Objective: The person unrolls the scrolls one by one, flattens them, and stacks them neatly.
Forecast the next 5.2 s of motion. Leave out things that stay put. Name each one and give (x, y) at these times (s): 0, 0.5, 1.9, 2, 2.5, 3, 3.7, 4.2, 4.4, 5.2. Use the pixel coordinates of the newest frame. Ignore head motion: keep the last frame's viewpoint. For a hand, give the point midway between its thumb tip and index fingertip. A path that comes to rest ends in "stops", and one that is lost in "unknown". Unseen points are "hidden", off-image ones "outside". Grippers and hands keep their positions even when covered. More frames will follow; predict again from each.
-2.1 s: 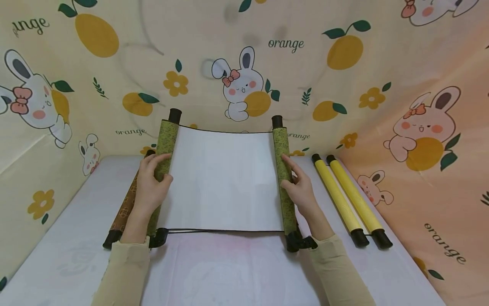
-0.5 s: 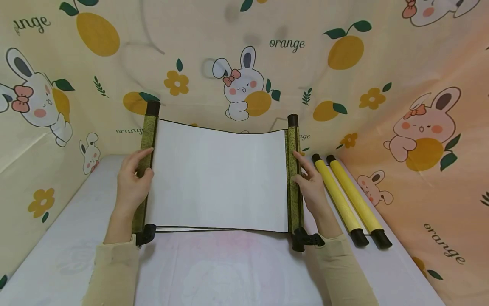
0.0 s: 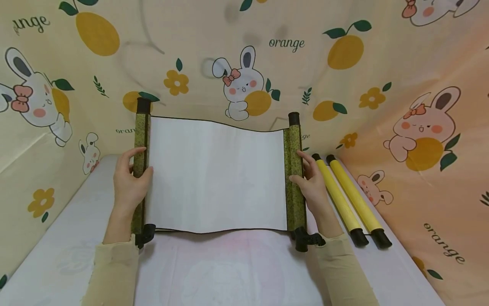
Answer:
green patterned scroll: (218, 177) (220, 178) (199, 179) (198, 179) (196, 186) (195, 190) (195, 194) stops
left hand: (153, 157) (150, 156) (124, 152) (125, 153) (130, 165) (135, 173) (132, 181) (133, 180) (143, 177) (220, 160)
right hand: (298, 163) (304, 162) (283, 163) (280, 164) (273, 170) (271, 172) (271, 175) (273, 180) (273, 183) (299, 177)

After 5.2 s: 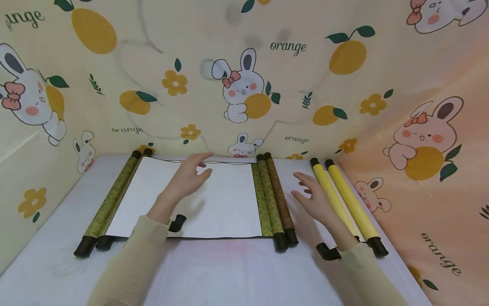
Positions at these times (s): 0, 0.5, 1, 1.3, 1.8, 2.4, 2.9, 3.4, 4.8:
yellow scroll: (345, 202) (345, 202) (345, 202) (345, 202) (341, 202) (334, 202) (335, 189) (321, 167) (225, 180)
left hand: (217, 162) (282, 178) (325, 190) (336, 194) (340, 206) (341, 211) (337, 201) (315, 186) (224, 171)
right hand: (297, 182) (345, 189) (360, 198) (361, 201) (353, 203) (343, 202) (346, 188) (331, 172) (238, 187)

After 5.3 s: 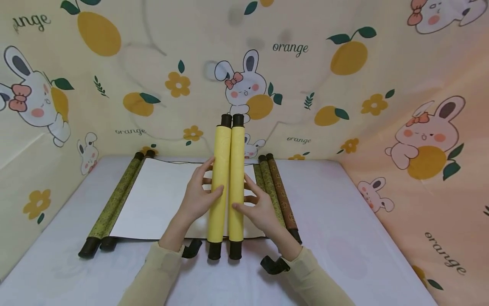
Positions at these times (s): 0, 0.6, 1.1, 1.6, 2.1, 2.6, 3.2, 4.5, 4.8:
left hand: (224, 172) (224, 177) (226, 179) (218, 176) (216, 177) (217, 176) (206, 173) (194, 168) (194, 169)
right hand: (242, 188) (244, 188) (242, 190) (249, 186) (248, 186) (250, 185) (258, 183) stops

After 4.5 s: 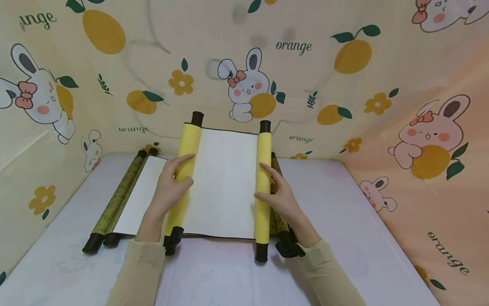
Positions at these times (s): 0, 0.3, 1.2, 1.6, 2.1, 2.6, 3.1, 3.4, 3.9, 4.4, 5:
left hand: (197, 166) (196, 167) (187, 164) (185, 163) (176, 162) (171, 159) (169, 159) (166, 159) (162, 158) (157, 157) (156, 157)
right hand: (262, 178) (262, 178) (270, 176) (271, 175) (281, 172) (276, 173) (281, 172) (285, 171) (285, 171) (292, 170) (294, 171)

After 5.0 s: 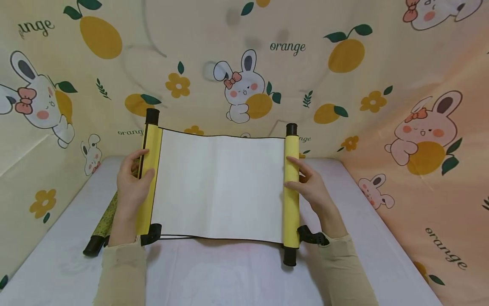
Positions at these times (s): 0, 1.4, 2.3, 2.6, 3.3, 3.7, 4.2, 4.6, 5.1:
yellow scroll: (219, 187) (222, 187) (223, 186) (223, 186) (220, 178) (207, 173) (188, 184) (182, 190) (183, 196)
left hand: (154, 159) (154, 160) (150, 158) (147, 158) (142, 148) (124, 140) (115, 146) (117, 156) (123, 164)
right hand: (291, 170) (298, 170) (305, 166) (310, 165) (315, 159) (304, 154) (277, 159) (264, 167) (261, 171)

